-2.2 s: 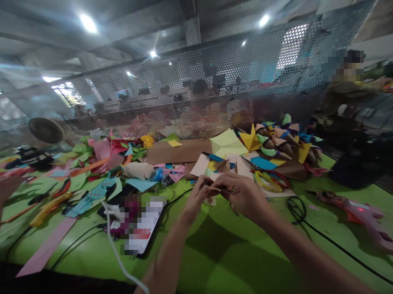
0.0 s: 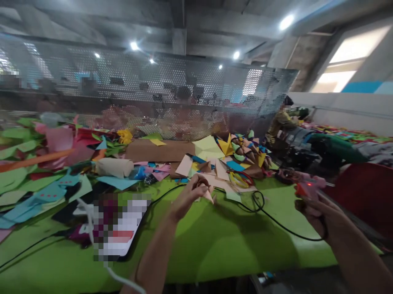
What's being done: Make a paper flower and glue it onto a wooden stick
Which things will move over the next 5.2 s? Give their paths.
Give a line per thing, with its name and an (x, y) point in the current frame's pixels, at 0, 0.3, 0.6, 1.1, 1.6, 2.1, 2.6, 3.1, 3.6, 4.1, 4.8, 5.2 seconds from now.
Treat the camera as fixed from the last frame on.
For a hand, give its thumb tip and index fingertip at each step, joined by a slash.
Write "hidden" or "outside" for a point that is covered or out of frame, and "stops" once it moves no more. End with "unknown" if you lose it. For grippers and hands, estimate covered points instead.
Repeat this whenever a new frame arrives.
pink hot glue gun: (309, 183) (280, 184) (243, 186) (236, 187) (234, 187) (235, 188) (233, 187) (234, 187) stops
peach folded paper flower piece: (207, 193) (206, 190) (205, 186) stops

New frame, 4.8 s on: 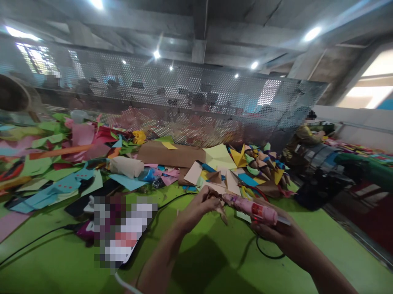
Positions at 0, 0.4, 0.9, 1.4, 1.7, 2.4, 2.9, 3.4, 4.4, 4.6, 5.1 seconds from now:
pink hot glue gun: (254, 209) (254, 210) (319, 202) (317, 226) (319, 229) stops
left hand: (220, 200)/(219, 200) (219, 200)/(218, 199) (216, 197)/(216, 200) (216, 197)/(216, 199) (220, 199)/(217, 197) (219, 198)/(215, 195) (219, 198)/(215, 194) (224, 199)/(217, 195) (230, 207)/(220, 196) stops
right hand: (250, 222)/(246, 212) (252, 222)/(247, 210) (312, 207)/(301, 215) (314, 223)/(333, 243) (256, 207)/(258, 210) (228, 199)/(226, 202) (227, 200)/(223, 202) (226, 199)/(224, 202) (226, 198)/(223, 198) (224, 198)/(218, 195) (223, 193)/(218, 195)

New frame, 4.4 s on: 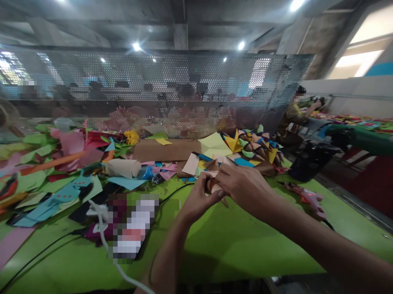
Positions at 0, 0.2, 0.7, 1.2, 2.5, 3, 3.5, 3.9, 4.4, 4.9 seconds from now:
peach folded paper flower piece: (216, 188) (215, 187) (216, 187) (216, 187) (218, 189) (218, 189) (217, 186) (210, 181) (213, 180) (215, 182)
left hand: (225, 189)/(217, 182) (226, 190)/(217, 182) (227, 190)/(218, 181) (226, 188)/(217, 181) (227, 195)/(220, 183) (228, 196)/(219, 182) (228, 195)/(218, 180) (221, 187)/(210, 178) (210, 177)/(212, 179) (209, 180)/(209, 177)
right hand: (222, 183)/(219, 183) (220, 182)/(214, 181) (218, 179)/(214, 180) (220, 181)/(216, 181) (218, 182)/(217, 178) (215, 179)/(215, 178) (210, 174)/(209, 173) (216, 180)/(210, 180) (218, 184)/(212, 185) (226, 177)/(225, 177)

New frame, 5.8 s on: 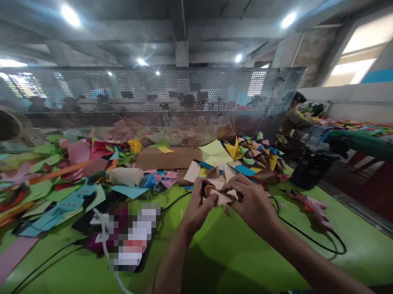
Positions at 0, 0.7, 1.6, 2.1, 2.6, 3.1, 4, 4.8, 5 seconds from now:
peach folded paper flower piece: (219, 195) (221, 198) (223, 199) (223, 199) (222, 197) (212, 187) (209, 185) (217, 187) (218, 188)
left hand: (215, 192)/(211, 187) (220, 196)/(215, 189) (222, 197)/(217, 189) (222, 197)/(218, 189) (219, 194)/(214, 188) (212, 186)/(204, 184) (210, 186)/(205, 183) (214, 194)/(214, 183) (214, 194)/(214, 182)
right hand: (226, 194)/(221, 193) (219, 188)/(223, 193) (217, 185)/(219, 184) (215, 187)/(217, 187) (216, 183)/(211, 184) (223, 178)/(220, 178) (215, 188)/(212, 184) (217, 191)/(212, 181) (217, 191)/(212, 179)

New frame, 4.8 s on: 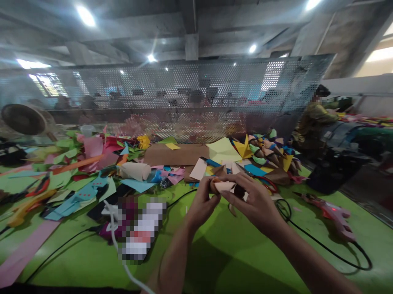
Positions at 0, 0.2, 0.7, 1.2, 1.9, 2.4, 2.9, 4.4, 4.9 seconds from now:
pink hot glue gun: (332, 211) (332, 211) (332, 211) (332, 211) (332, 211) (332, 211) (332, 211) (334, 212) (308, 201)
peach folded paper flower piece: (223, 187) (225, 187) (225, 189) (225, 189) (224, 189) (224, 191) (221, 194) (215, 194) (217, 190)
left hand: (220, 194)/(220, 182) (220, 193)/(220, 182) (224, 196)/(223, 182) (219, 187)/(221, 181) (216, 189)/(217, 180) (216, 190)/(217, 180) (213, 185)/(216, 182) stops
right hand: (223, 191)/(218, 180) (224, 191)/(218, 179) (225, 190)/(217, 186) (222, 192)/(219, 181) (229, 185)/(230, 185) (229, 186)/(224, 187) (228, 197)/(217, 189) (333, 217)/(341, 219) unknown

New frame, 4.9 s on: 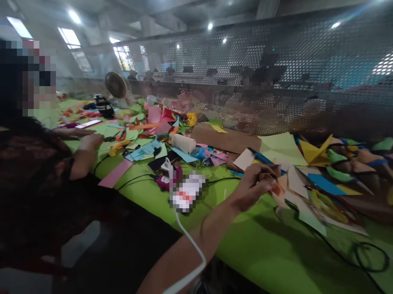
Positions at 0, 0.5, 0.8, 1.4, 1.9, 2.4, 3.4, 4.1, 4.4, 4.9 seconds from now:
pink hot glue gun: outside (387, 219) (349, 209) (332, 206) (331, 207) (331, 208) (334, 207) outside outside outside
peach folded paper flower piece: (279, 187) (275, 189) (271, 189) (272, 191) (272, 191) (272, 191) (272, 191) (267, 185) (267, 186) (270, 186)
left hand: (274, 181)/(274, 177) (271, 178)/(273, 177) (270, 179)/(270, 177) (271, 178)/(272, 179) (271, 178)/(272, 179) (271, 177)/(272, 178) (270, 177)/(271, 178) (266, 174)/(266, 174) stops

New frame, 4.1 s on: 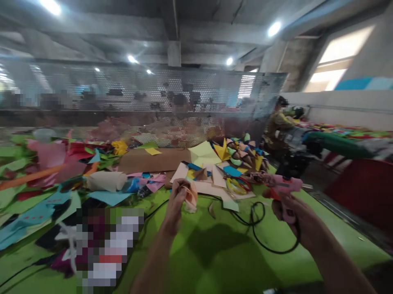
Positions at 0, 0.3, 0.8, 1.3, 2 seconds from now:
pink hot glue gun: (280, 185) (295, 200) (291, 203) (285, 208) (285, 208)
right hand: (279, 194)/(274, 201) (290, 199)/(293, 210) (256, 196)/(257, 197) (200, 191)/(204, 196) (198, 191)/(197, 192)

